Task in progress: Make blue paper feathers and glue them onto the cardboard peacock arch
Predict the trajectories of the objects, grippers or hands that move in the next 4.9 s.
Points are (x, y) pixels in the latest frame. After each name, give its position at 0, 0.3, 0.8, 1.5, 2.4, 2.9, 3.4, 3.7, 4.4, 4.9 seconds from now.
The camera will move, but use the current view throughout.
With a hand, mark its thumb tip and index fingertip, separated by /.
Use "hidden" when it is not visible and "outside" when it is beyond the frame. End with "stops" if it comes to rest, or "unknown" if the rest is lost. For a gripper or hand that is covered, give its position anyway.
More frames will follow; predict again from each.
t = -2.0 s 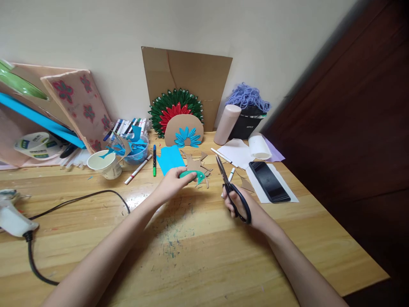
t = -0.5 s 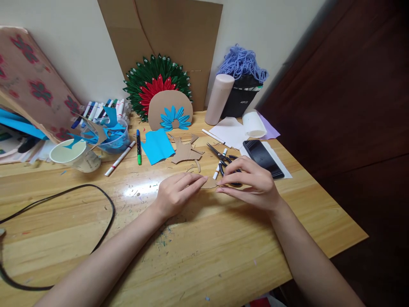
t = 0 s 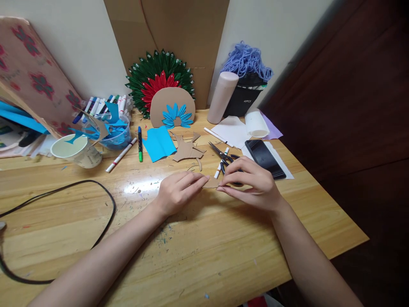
green peacock body cutout: (211, 182) (211, 183) (211, 182) (212, 183) (212, 184) (212, 185) (211, 187) (211, 187) (193, 167) (200, 173)
left hand: (200, 185)/(210, 179) (200, 186)/(210, 181) (201, 186)/(208, 180) (201, 188)/(210, 182) (202, 189)/(210, 183) (203, 191)/(209, 184) (204, 192)/(210, 185) (203, 192)/(208, 186) (194, 169)/(195, 174) (199, 169)/(201, 181)
right hand: (221, 187)/(220, 185) (221, 187)/(220, 186) (221, 188)/(221, 181) (223, 185)/(222, 185) (222, 187)/(221, 184) (222, 186)/(221, 185) (221, 188)/(220, 187) (221, 188)/(219, 188) (232, 156)/(229, 155) (208, 171)/(209, 170)

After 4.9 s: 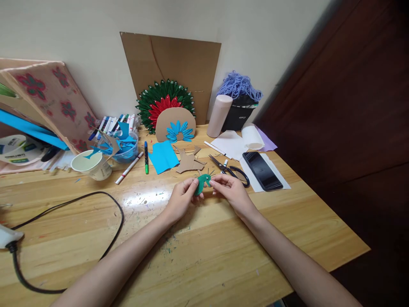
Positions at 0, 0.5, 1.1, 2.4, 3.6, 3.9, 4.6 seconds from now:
green peacock body cutout: (202, 183) (207, 189) (205, 189) (183, 168) (177, 133) stops
left hand: (201, 180)/(203, 191) (207, 188)/(204, 202) (205, 187)/(203, 201) (184, 170)/(187, 179) (175, 136)/(175, 137) (174, 136)/(175, 136) (167, 129)/(159, 127)
right hand: (209, 182)/(210, 181) (211, 181)/(212, 182) (212, 179)/(210, 181) (205, 188)/(205, 191) stops

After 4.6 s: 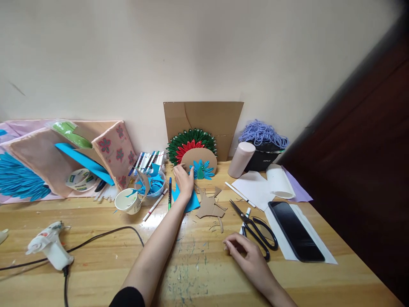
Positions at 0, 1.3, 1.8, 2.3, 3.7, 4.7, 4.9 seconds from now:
green peacock body cutout: (201, 172) (229, 167) (235, 167) (239, 163) (252, 163) (221, 174) (221, 173)
cardboard arch with blue feathers: (199, 163) (213, 157) (214, 165) (210, 165) (207, 166) (216, 165) (217, 165)
left hand: (192, 168)/(185, 165) (194, 157)/(193, 158) (198, 157)/(195, 158) (195, 156)/(192, 158) (190, 157)/(190, 158) (197, 159)/(196, 160) (197, 160)/(196, 160)
right hand: (227, 242)/(225, 248) (228, 176)/(232, 169) (243, 170)/(243, 165) (246, 170)/(245, 161) (248, 169)/(251, 160) (221, 178)/(227, 173) (221, 178)/(227, 171)

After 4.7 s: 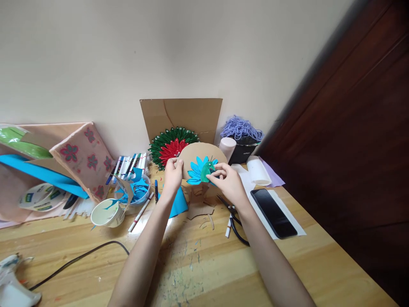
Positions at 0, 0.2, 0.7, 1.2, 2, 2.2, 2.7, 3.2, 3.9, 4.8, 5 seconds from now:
left hand: (181, 159)/(181, 160) (182, 160)/(181, 160) (182, 160)/(181, 159) (182, 159)/(182, 160) (183, 161)/(182, 160) (181, 160)/(181, 160) (184, 158)/(183, 158) (183, 157)/(184, 157) (204, 169)/(197, 166) (197, 163)/(195, 168) (199, 163)/(196, 169)
right hand: (207, 175)/(212, 169) (207, 175)/(212, 168) (213, 170)/(214, 170) (214, 168)/(216, 168) (216, 168)/(217, 167) (218, 166)/(230, 155) (215, 171)/(215, 163) (213, 173)/(213, 162) (204, 178)/(205, 162) stops

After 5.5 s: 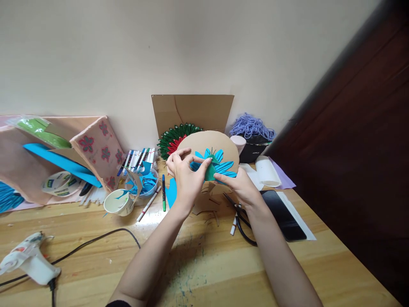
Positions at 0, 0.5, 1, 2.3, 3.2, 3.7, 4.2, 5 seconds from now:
green peacock body cutout: (210, 169) (211, 169) (213, 166) (216, 165) (218, 164) (210, 169) (207, 173) (205, 174)
cardboard arch with blue feathers: (208, 154) (209, 154) (212, 149) (213, 148) (215, 148) (209, 152) (206, 154) (203, 156)
left hand: (209, 159)/(205, 165) (210, 160)/(206, 165) (209, 161)/(187, 145) (208, 161)/(183, 142) (211, 164)/(186, 142) (207, 158)/(202, 149) (208, 158)/(206, 154) (206, 157)/(205, 156)

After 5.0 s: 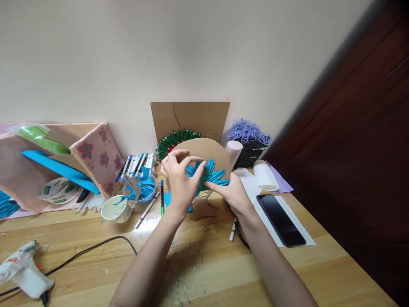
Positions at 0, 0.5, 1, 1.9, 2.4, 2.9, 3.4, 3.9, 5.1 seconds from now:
green peacock body cutout: (203, 179) (212, 173) (220, 167) (218, 166) (220, 167) (218, 168) (210, 173) (209, 174) (205, 173)
cardboard arch with blue feathers: (201, 161) (209, 157) (216, 152) (214, 153) (216, 153) (214, 156) (207, 161) (205, 162) (203, 161)
left hand: (203, 163)/(203, 161) (171, 151)/(181, 158) (212, 170)/(188, 152) (211, 172)/(189, 153) (213, 172)/(190, 152) (212, 173)/(191, 157) (206, 171)/(184, 155) (204, 171)/(185, 158) (206, 168)/(202, 167)
right hand: (205, 182)/(207, 170) (215, 176)/(217, 166) (222, 171)/(224, 161) (220, 172)/(222, 163) (222, 169)/(226, 157) (220, 170)/(223, 160) (213, 173)/(216, 161) (211, 175)/(214, 162) (210, 174)/(212, 161)

